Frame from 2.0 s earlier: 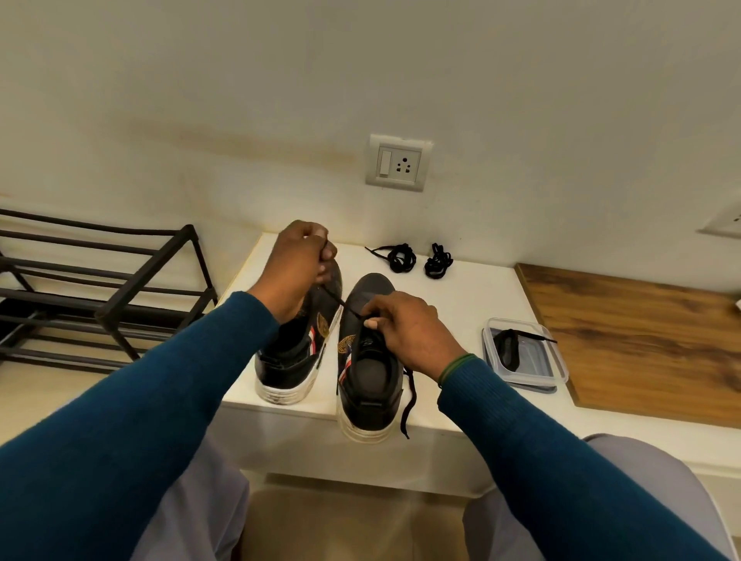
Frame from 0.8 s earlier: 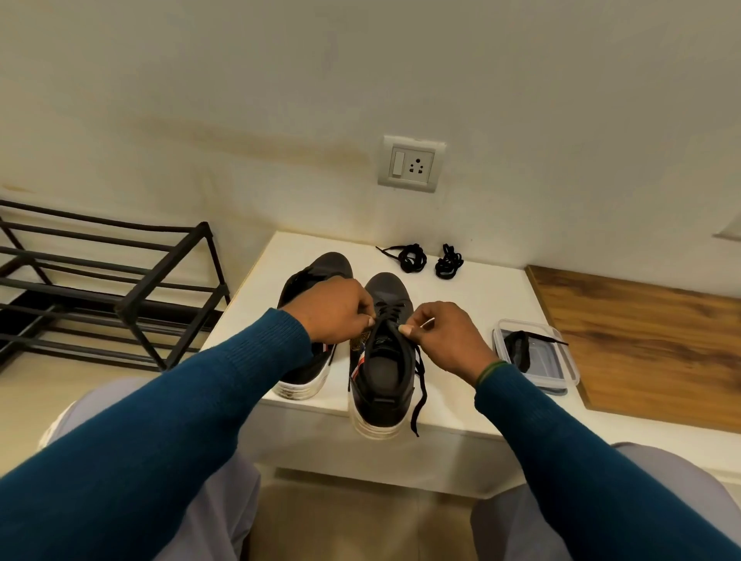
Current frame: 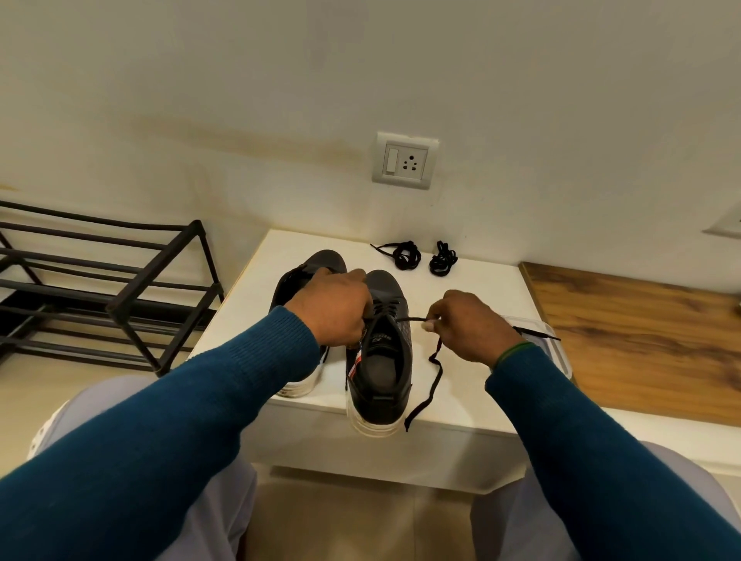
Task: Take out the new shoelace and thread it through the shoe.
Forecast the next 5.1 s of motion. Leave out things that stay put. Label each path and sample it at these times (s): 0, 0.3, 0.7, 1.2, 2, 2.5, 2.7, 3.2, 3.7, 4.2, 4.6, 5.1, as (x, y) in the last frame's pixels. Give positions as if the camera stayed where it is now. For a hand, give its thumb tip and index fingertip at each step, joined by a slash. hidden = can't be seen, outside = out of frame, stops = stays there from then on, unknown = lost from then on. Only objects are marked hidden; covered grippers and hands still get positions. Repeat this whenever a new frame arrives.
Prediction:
black sneaker lace: (399, 319) (397, 317) (386, 311) (378, 295) (382, 289) (381, 285) (389, 278) (388, 315) stops
left hand: (364, 318)/(364, 318) (362, 303)/(358, 310) (374, 259)/(385, 244) (383, 294)/(381, 260) (371, 277)/(371, 253) (372, 282)/(376, 268) (361, 267)/(361, 266) (352, 322)/(344, 331) (362, 316)/(366, 323) (349, 313)/(359, 305) (369, 309)/(370, 321) (371, 314)/(373, 317)
right hand: (425, 320)/(428, 322) (427, 278)/(424, 293) (418, 280)/(415, 272) (384, 292)/(369, 272) (392, 288)/(383, 289) (391, 260)/(390, 281) (468, 224)/(436, 239) (427, 304)/(442, 310) (403, 316)/(407, 322) (409, 319)/(408, 303) (403, 314)/(402, 318) (408, 315)/(405, 321)

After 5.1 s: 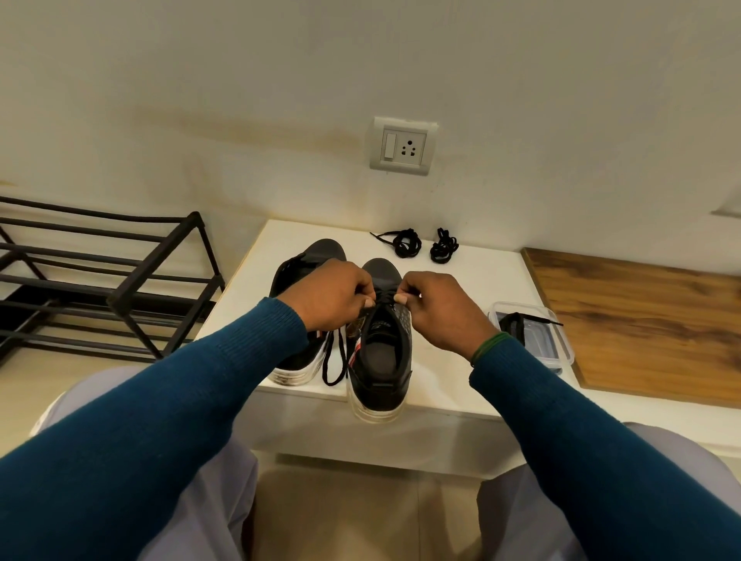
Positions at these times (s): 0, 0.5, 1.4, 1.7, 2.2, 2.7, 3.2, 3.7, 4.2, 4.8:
black sneaker lace: (384, 303) (386, 312) (390, 278) (393, 265) (386, 268) (394, 274) (381, 270) (385, 276) (381, 307) (267, 269)
left hand: (369, 300)/(372, 304) (362, 309)/(365, 309) (369, 224)/(383, 231) (390, 246)/(399, 239) (395, 255)/(394, 256) (397, 261)/(405, 252) (381, 248)/(384, 268) (386, 247)/(381, 273) (369, 253)/(359, 257) (335, 288)/(295, 273)
right hand: (407, 301)/(404, 307) (426, 315)/(414, 319) (426, 230)/(416, 236) (405, 249)/(390, 240) (401, 258)/(392, 241) (403, 256)/(394, 262) (396, 265)/(391, 249) (398, 268)/(390, 267) (401, 362)/(405, 369) (404, 298)/(414, 291)

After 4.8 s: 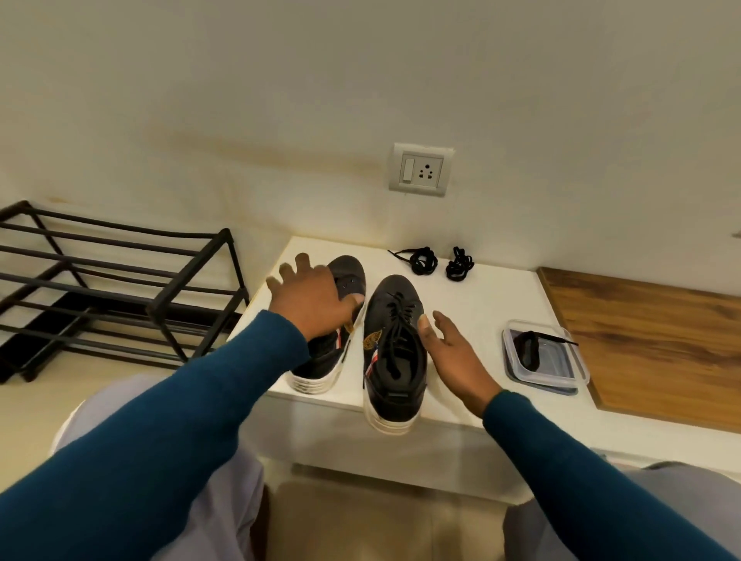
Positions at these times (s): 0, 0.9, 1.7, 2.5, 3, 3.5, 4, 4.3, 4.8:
black sneaker with white sole: (394, 353) (289, 293) stops
black sneaker with white sole: (328, 325) (333, 279) (383, 335) (373, 329) (373, 329) (373, 329) (381, 346) stops
new black shoelace: (529, 348) (529, 348) (525, 347) (485, 281) (466, 306) (436, 330) (439, 338) (436, 342) (434, 342)
left hand: (356, 304)/(319, 289) (355, 267)/(343, 270) (393, 309)/(373, 320) (485, 320)/(483, 334) (380, 285)/(388, 291) (390, 265)/(391, 258) (370, 297)/(375, 303) (388, 299)/(389, 302) (387, 298)/(395, 297)
right hand: (421, 315)/(431, 309) (374, 310)/(376, 303) (537, 349)/(536, 346) (481, 263)/(480, 254) (473, 302)/(476, 296) (410, 270)/(404, 279) (415, 296)/(413, 301) (405, 300)/(407, 306) (397, 301)/(402, 299)

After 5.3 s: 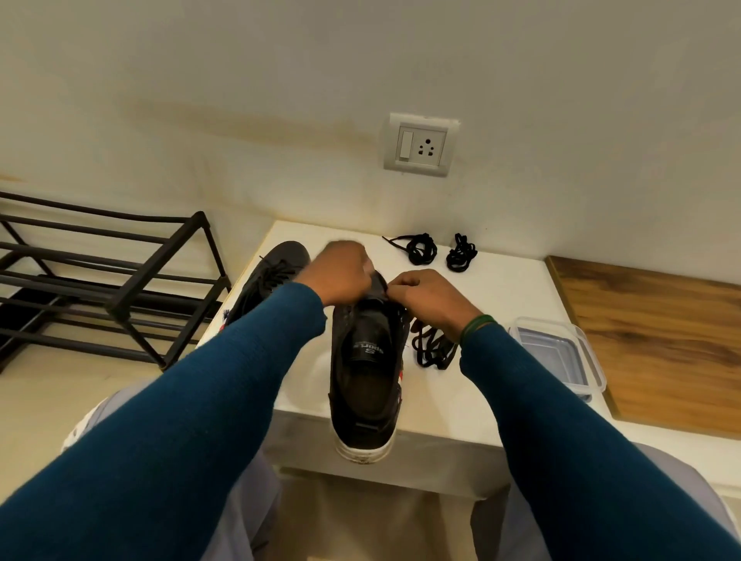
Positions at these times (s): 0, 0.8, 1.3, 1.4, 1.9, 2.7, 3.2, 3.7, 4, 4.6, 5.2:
new black shoelace: (431, 340) (408, 334) (338, 298) (336, 296) (326, 279) (341, 294) (409, 305) (414, 300) (414, 355) (345, 300) (340, 297)
left hand: (357, 268)/(364, 272) (347, 294)/(340, 300) (324, 293)/(330, 297) (324, 292)/(330, 299) (284, 225)/(295, 217) (327, 246)/(322, 250) (349, 289)/(334, 283) (350, 297)/(334, 263) (338, 297)/(334, 303) (341, 269)/(338, 266) (319, 235)/(313, 242)
right hand: (388, 291)/(383, 295) (371, 281)/(365, 281) (345, 297)/(344, 300) (340, 301)/(339, 292) (332, 289)/(334, 291) (384, 271)/(387, 270) (431, 275)/(420, 262) (429, 267)/(425, 263) (349, 294)/(344, 282) (361, 314)/(346, 295) (360, 318)/(344, 295)

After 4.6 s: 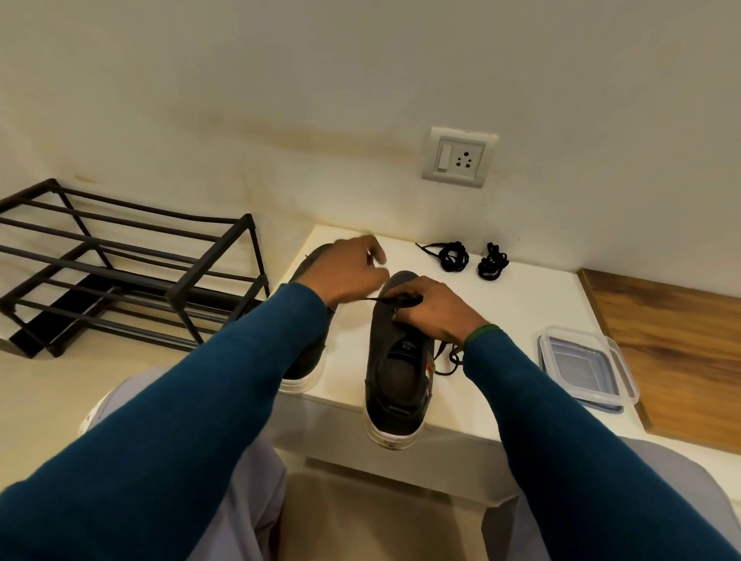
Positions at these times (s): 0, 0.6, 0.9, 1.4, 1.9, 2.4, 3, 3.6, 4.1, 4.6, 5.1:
new black shoelace: (382, 300) (378, 296) (387, 297) (393, 299) (433, 313) (441, 310) (449, 305) outside (479, 60) (441, 319) (392, 294)
left hand: (380, 271)/(377, 268) (362, 239)/(356, 244) (383, 302)/(380, 296) (394, 280)/(372, 280) (366, 244)/(366, 263) (366, 239)/(382, 245) (392, 112)/(404, 116) outside outside (370, 263)/(375, 270) (378, 296)/(371, 304)
right hand: (396, 313)/(382, 295) (395, 317)/(381, 296) (393, 315)/(383, 294) (403, 293)/(399, 285) (476, 340)/(476, 330) (512, 281)/(508, 271) (525, 171)/(511, 172) outside outside (442, 268)/(424, 268) (393, 305)/(385, 297)

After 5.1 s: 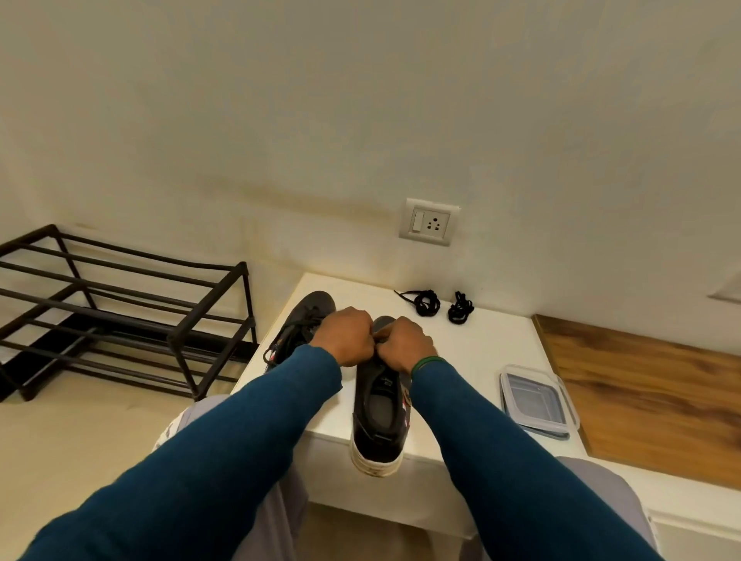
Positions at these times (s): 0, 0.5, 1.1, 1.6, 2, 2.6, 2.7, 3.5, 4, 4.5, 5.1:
black sneaker with white sole: (382, 397) (383, 398) (468, 375) (468, 375) (468, 375) (468, 375) (468, 375) (468, 375) (417, 376) (409, 382) (408, 382)
new black shoelace: (376, 338) (367, 331) (430, 197) (435, 119) (444, 117) (425, 176) (411, 229) (406, 358) (366, 360) (399, 353) (406, 348)
left hand: (364, 340)/(358, 347) (352, 320)/(348, 332) outside outside outside outside outside (372, 330)/(380, 331) (380, 335)/(387, 335) (390, 349)/(399, 338) (394, 347)/(407, 343)
right hand: (377, 347)/(369, 340) (373, 341)/(376, 343) outside outside outside outside (501, 11)/(501, 0) (422, 348)/(423, 346) (389, 370)/(394, 375) (413, 366)/(404, 358) (421, 351)/(415, 339)

